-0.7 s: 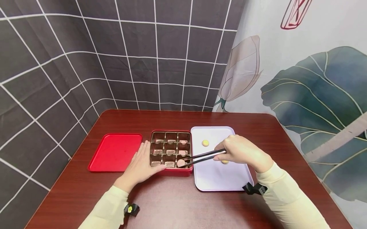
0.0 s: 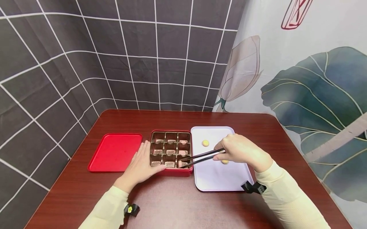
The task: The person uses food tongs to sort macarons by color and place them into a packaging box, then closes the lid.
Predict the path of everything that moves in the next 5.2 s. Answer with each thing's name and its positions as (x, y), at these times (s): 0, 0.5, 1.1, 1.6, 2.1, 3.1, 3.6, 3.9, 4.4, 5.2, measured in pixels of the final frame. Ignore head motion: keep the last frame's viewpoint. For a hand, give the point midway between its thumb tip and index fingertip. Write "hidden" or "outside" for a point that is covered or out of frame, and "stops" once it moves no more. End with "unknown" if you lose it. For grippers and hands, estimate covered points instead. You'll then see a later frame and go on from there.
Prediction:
black and steel food tongs: (202, 156) (203, 157) (207, 156) (214, 156) (225, 151) (250, 150) (251, 153) (256, 154) stops
right hand: (220, 161) (222, 161) (225, 161) (230, 159) (242, 157) (267, 156) (268, 159) (272, 160) stops

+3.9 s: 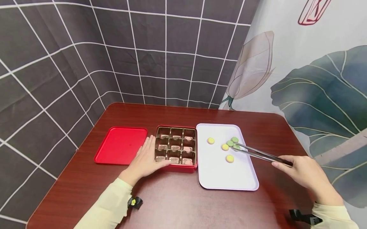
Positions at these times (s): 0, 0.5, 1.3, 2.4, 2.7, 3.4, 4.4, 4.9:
black and steel food tongs: (262, 155) (263, 156) (263, 157) (260, 152) (253, 147) (233, 141) (207, 134) (199, 134)
green macaron: (236, 147) (236, 147) (236, 147) (232, 141) (225, 138) (206, 134) (181, 132) (177, 133)
right hand: (279, 162) (281, 164) (279, 164) (275, 159) (268, 155) (248, 148) (221, 140) (214, 139)

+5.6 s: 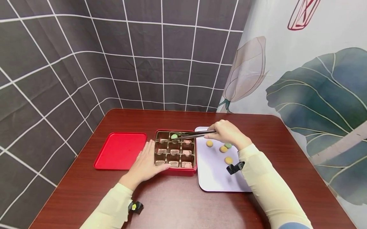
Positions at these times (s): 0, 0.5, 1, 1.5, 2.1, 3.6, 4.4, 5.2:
black and steel food tongs: (194, 135) (193, 134) (193, 134) (192, 133) (194, 133) (256, 141) (262, 149) (261, 149)
right hand: (209, 135) (207, 134) (207, 134) (206, 134) (209, 133) (272, 148) (278, 156) (276, 156)

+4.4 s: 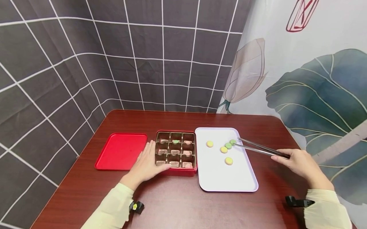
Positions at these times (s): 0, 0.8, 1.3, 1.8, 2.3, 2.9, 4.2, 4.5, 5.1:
black and steel food tongs: (261, 149) (260, 149) (260, 149) (258, 148) (258, 149) (258, 148) (229, 142) (217, 144) (203, 148)
green macaron: (233, 142) (233, 142) (233, 142) (233, 142) (233, 142) (232, 139) (202, 136) (191, 140) (178, 148)
right hand: (278, 156) (275, 156) (275, 155) (272, 156) (272, 156) (272, 155) (244, 150) (232, 151) (219, 154)

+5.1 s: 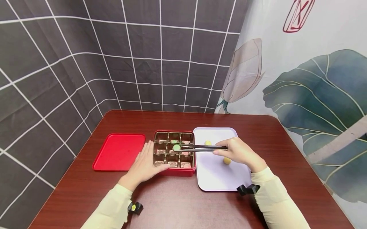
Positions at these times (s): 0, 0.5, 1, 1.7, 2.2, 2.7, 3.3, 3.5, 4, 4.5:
black and steel food tongs: (201, 148) (196, 147) (196, 147) (224, 137) (246, 137) (254, 142) (253, 145) (252, 146) (248, 147) (248, 149)
right hand: (217, 154) (212, 152) (213, 151) (240, 142) (262, 142) (271, 147) (269, 150) (267, 151) (263, 154) (264, 154)

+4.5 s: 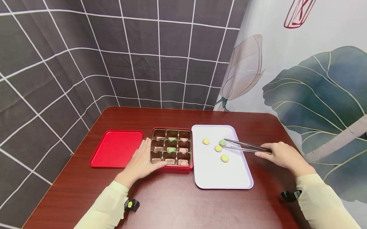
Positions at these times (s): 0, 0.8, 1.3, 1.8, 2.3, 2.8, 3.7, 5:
black and steel food tongs: (247, 147) (246, 149) (246, 150) (246, 149) (243, 146) (227, 144) (199, 154) (190, 155)
green macaron: (222, 142) (223, 143) (222, 144) (221, 142) (218, 138) (201, 137) (173, 153) (167, 159)
right hand: (262, 153) (261, 156) (259, 156) (259, 155) (256, 153) (241, 151) (214, 160) (206, 158)

